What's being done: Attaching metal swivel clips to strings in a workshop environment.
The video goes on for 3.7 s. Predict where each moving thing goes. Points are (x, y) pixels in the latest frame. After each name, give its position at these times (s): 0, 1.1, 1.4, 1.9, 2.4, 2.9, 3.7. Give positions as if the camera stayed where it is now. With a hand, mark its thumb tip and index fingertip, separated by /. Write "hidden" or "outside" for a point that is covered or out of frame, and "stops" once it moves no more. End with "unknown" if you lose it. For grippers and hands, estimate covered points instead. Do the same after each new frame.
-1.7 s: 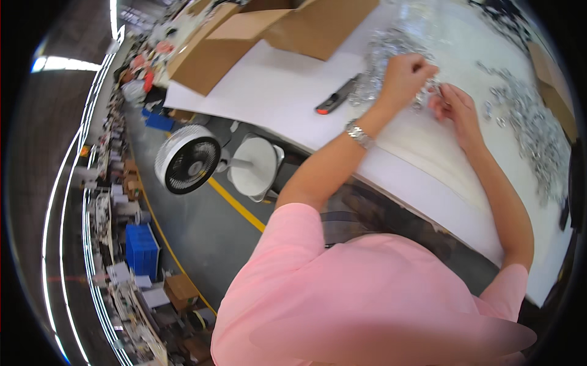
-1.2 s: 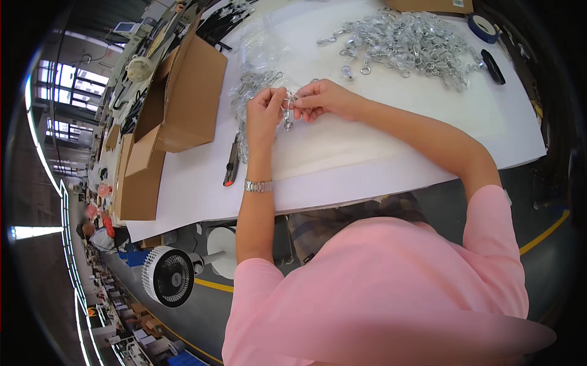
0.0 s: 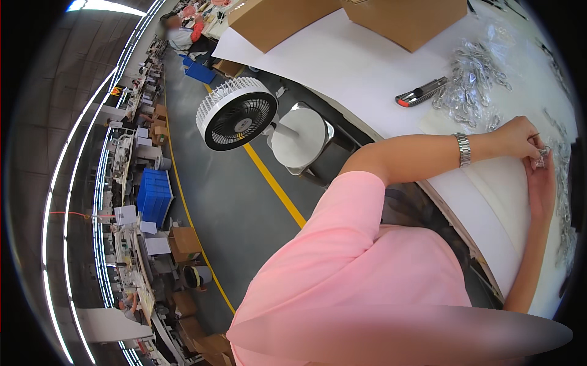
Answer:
silver swivel clip: (542, 156) (533, 139) (531, 143) (536, 146) (541, 149) (531, 155) (533, 142)
left hand: (536, 159)/(536, 154) (532, 139)/(530, 142) (533, 134)/(531, 137) (535, 141)/(530, 140) (535, 125)/(531, 133) (536, 141)/(533, 142) (530, 148)/(530, 158)
right hand: (548, 156)/(537, 143) (548, 152)/(540, 144) (548, 151)/(539, 143) (544, 152)/(536, 143) (546, 149)/(537, 144) (535, 151)/(524, 153) (533, 151)/(525, 154)

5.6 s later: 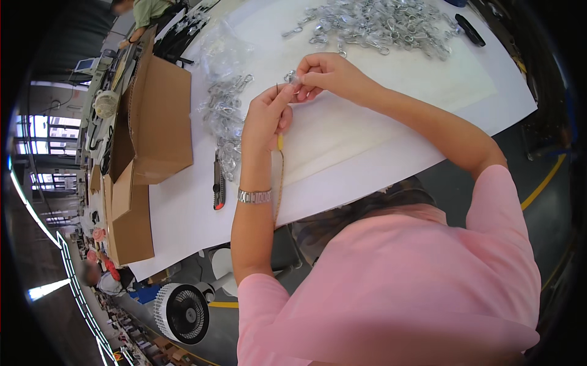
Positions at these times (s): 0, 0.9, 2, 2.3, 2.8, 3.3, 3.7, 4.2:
yellow-handled pick tool with cord: (280, 135) hidden (281, 133) (295, 135) (286, 135) (282, 132) (285, 135) (276, 133)
silver swivel clip: (292, 79) (296, 81) (304, 78) (300, 85) (292, 81) (289, 82) (297, 82) (300, 79)
left hand: (292, 89)/(297, 93) (304, 85)/(306, 102) (292, 82)/(297, 87) (305, 89)/(312, 91) (296, 89)/(299, 89) (282, 84)/(287, 81) (293, 84)/(293, 83) (279, 80)/(287, 78)
right hand: (303, 78)/(302, 82) (312, 91)/(326, 99) (303, 61)/(299, 73) (299, 69)/(292, 81) (310, 60)/(300, 68) (311, 57)/(305, 67) (310, 66)/(299, 73) (302, 72)/(293, 69)

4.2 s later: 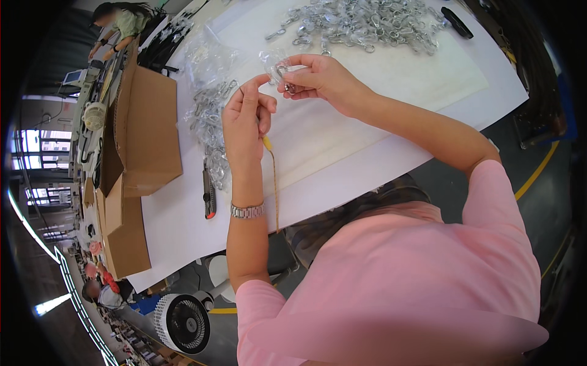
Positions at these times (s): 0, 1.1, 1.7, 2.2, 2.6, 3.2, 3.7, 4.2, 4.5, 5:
yellow-handled pick tool with cord: (264, 137) (256, 137) (269, 146) (243, 131) (240, 124) (243, 140) (241, 146) (264, 138) (266, 142) (277, 139)
silver swivel clip with clear wrapper: hidden hidden hidden hidden hidden (264, 86) (254, 87) (274, 85) (278, 86) (281, 79)
left hand: (264, 83)/(273, 81) (250, 92)/(258, 83) (284, 98)/(294, 87) (228, 88)/(238, 81) (221, 87)/(231, 82) (238, 84)/(244, 85) (247, 89)/(254, 104) (274, 91)/(284, 96) (276, 93)/(287, 96) (280, 87)/(293, 91)
right hand: (287, 73)/(279, 71) (282, 92)/(282, 106) (290, 93)/(293, 99) (302, 42)/(294, 48) (238, 80)/(238, 79) (271, 80)/(267, 80) (264, 80)/(266, 84) (278, 81)/(278, 82) (278, 75)/(286, 82) (280, 53)/(284, 64)

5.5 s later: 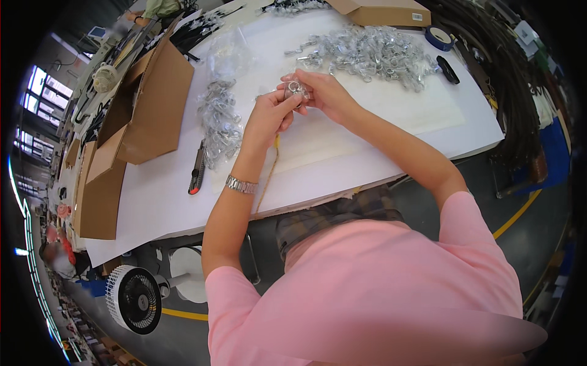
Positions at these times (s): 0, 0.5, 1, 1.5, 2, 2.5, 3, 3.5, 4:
yellow-handled pick tool with cord: (276, 137) (274, 137) (264, 134) (265, 131) stops
silver swivel clip with clear wrapper: (294, 90) (295, 98) (279, 102) (284, 96) (285, 91) stops
left hand: (300, 95)/(304, 102) (300, 101)/(302, 106) (278, 93)/(282, 95) (275, 88)/(278, 92) stops
right hand: (300, 70)/(287, 82) (301, 83)/(292, 94) (305, 80)/(298, 86) (300, 85)/(295, 92) (302, 80)/(294, 82) (297, 82)/(291, 86) (301, 75)/(295, 86) (302, 76)/(291, 81) (306, 74)/(291, 81)

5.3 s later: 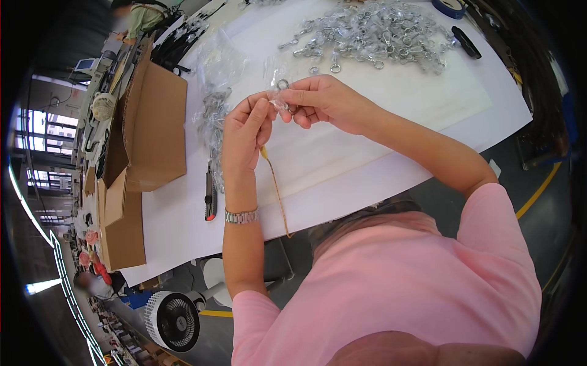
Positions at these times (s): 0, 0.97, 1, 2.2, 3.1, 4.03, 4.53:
yellow-handled pick tool with cord: (262, 148) (268, 146) (268, 146) (236, 146) (259, 148) (264, 148) (287, 154)
silver swivel clip with clear wrapper: (285, 95) (286, 110) (286, 110) (265, 108) (291, 116) (297, 91) (296, 96)
left hand: (259, 97)/(271, 98) (282, 107)/(282, 101) (282, 108)/(282, 102) (227, 99)/(236, 93) (278, 101)/(278, 111) (270, 96)/(276, 101) (297, 105)/(306, 107)
right hand: (286, 90)/(283, 106) (292, 102)/(289, 118) (292, 102)/(290, 117) (318, 49)/(320, 37) (288, 105)/(292, 115) (292, 89)/(290, 100) (294, 80)/(284, 91)

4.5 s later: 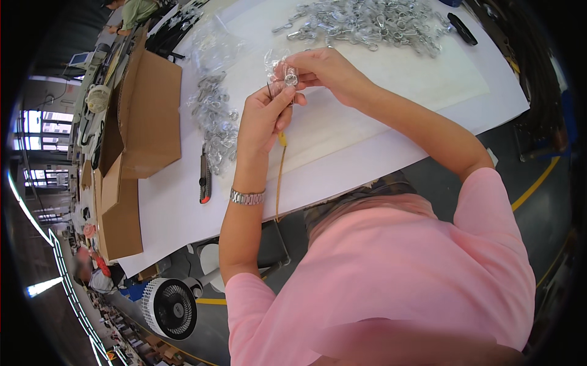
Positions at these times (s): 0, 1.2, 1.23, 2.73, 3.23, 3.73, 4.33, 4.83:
yellow-handled pick tool with cord: (281, 135) (274, 135) (274, 137) (298, 102) hidden hidden (219, 137) (223, 138)
silver swivel clip: (283, 74) (283, 74) (283, 74) (283, 74) (283, 74) (283, 74) (264, 88) (251, 97)
silver swivel clip with clear wrapper: (290, 77) (287, 78) (288, 78) hidden (333, 74) (305, 89) hidden hidden
left hand: (291, 86)/(300, 88) (280, 82)/(286, 85) (283, 84)/(288, 88) (304, 78)/(306, 76) (325, 92)/(333, 94) (305, 99)/(307, 90) (194, 92)/(202, 87) (206, 86)/(214, 84)
right hand: (288, 62)/(278, 73) (295, 56)/(284, 63) (297, 56)/(285, 62) (327, 67)/(324, 69) (349, 67)/(342, 72) (316, 91)/(312, 99) (255, 91)/(256, 82) (260, 93)/(264, 92)

